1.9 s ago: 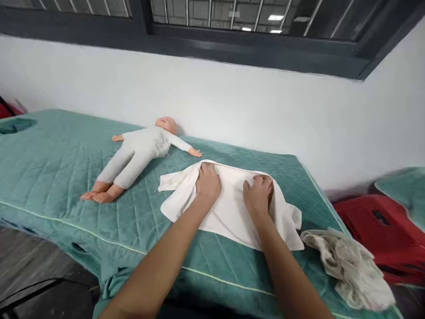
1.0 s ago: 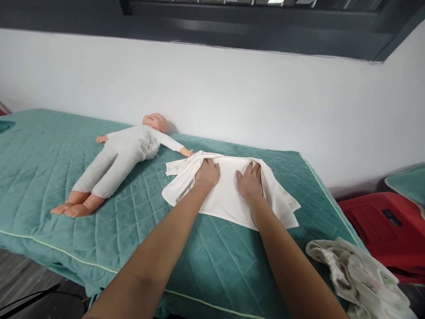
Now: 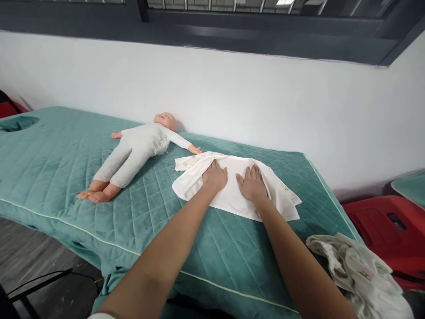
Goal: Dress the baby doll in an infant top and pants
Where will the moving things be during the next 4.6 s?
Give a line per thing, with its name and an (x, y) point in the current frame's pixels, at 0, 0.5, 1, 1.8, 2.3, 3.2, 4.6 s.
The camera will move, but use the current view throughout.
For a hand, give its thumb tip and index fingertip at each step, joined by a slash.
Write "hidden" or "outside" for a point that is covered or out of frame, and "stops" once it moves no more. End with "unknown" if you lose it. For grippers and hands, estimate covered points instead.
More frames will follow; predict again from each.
baby doll: (145, 142) (145, 142) (145, 142) (145, 142) (145, 142) (145, 142) (246, 177)
left hand: (225, 167)/(216, 160) (226, 194)/(226, 184) (178, 164)/(174, 159) (170, 154)/(177, 150) (192, 164)/(189, 170) (189, 172)/(190, 171) (227, 175)/(223, 166)
right hand: (238, 174)/(249, 167) (238, 198)/(246, 185) (225, 211)/(230, 191) (216, 161)/(219, 157) (215, 157)/(220, 148) (245, 164)/(246, 157) (239, 177)/(251, 170)

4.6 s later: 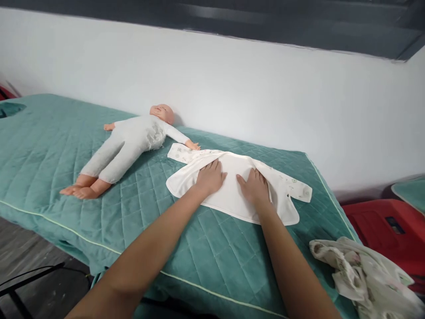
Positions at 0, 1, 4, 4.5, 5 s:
baby doll: (246, 175) (260, 175) (266, 179) (244, 166) (243, 175)
white long-sleeved infant top: (232, 185) (232, 185) (232, 185) (205, 190) (207, 184)
left hand: (226, 173)/(222, 164) (221, 165)/(218, 158) (222, 168)/(226, 175) (207, 161)/(207, 163) (199, 154)/(200, 153)
right hand: (239, 175)/(251, 168) (245, 175)/(257, 166) (251, 141)/(266, 131) (207, 153)/(207, 150) (209, 152)/(214, 151)

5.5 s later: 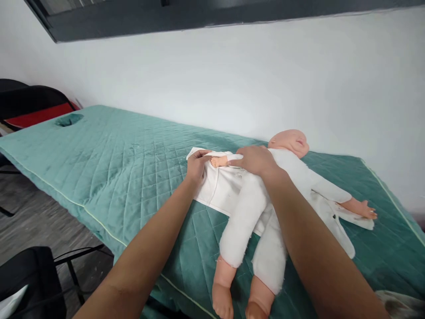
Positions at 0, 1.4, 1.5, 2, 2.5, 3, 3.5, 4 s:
baby doll: (272, 184) (268, 175) (268, 175) (258, 176) stops
white long-sleeved infant top: (224, 188) (228, 183) (228, 181) (289, 224) (293, 227) (239, 179) (245, 185) (242, 190)
left hand: (213, 157)/(212, 153) (236, 152)/(232, 160) (241, 153)/(236, 158) (255, 143)/(255, 142) (274, 171)/(275, 170) (234, 189)/(236, 180) (244, 169)/(249, 166) (270, 152)/(270, 145)
right hand: (228, 160)/(239, 163) (311, 175)/(307, 178) (307, 176)/(306, 178) (286, 170)/(287, 164) (279, 172)/(280, 164) stops

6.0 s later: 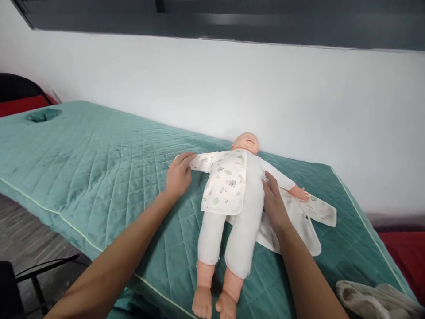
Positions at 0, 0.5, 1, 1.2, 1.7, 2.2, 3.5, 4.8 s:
white long-sleeved infant top: (226, 183) (225, 164) (263, 225) (270, 219) (267, 219) (280, 211) (256, 188) (237, 186)
left hand: (188, 163)/(197, 155) (274, 168)/(274, 162) (285, 182)/(290, 182) (284, 179)/(291, 174) (282, 179)/(289, 179) (280, 186)/(283, 185) (268, 168)/(263, 163) (221, 170)/(226, 165)

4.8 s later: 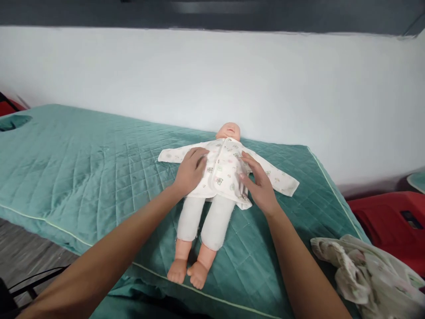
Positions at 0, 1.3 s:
left hand: (204, 157)/(210, 153) (192, 194)/(198, 193)
right hand: (239, 175)/(240, 159) (247, 203)/(250, 200)

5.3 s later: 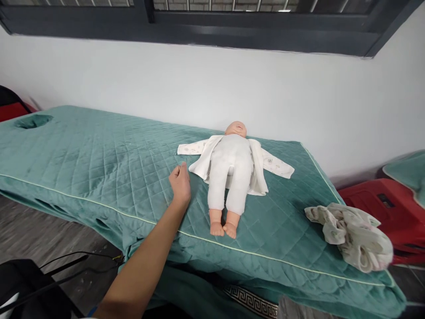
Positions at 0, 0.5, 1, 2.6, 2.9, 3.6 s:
white patterned infant pants: (353, 234) (353, 234) (335, 219) (248, 139) (236, 179) (234, 186)

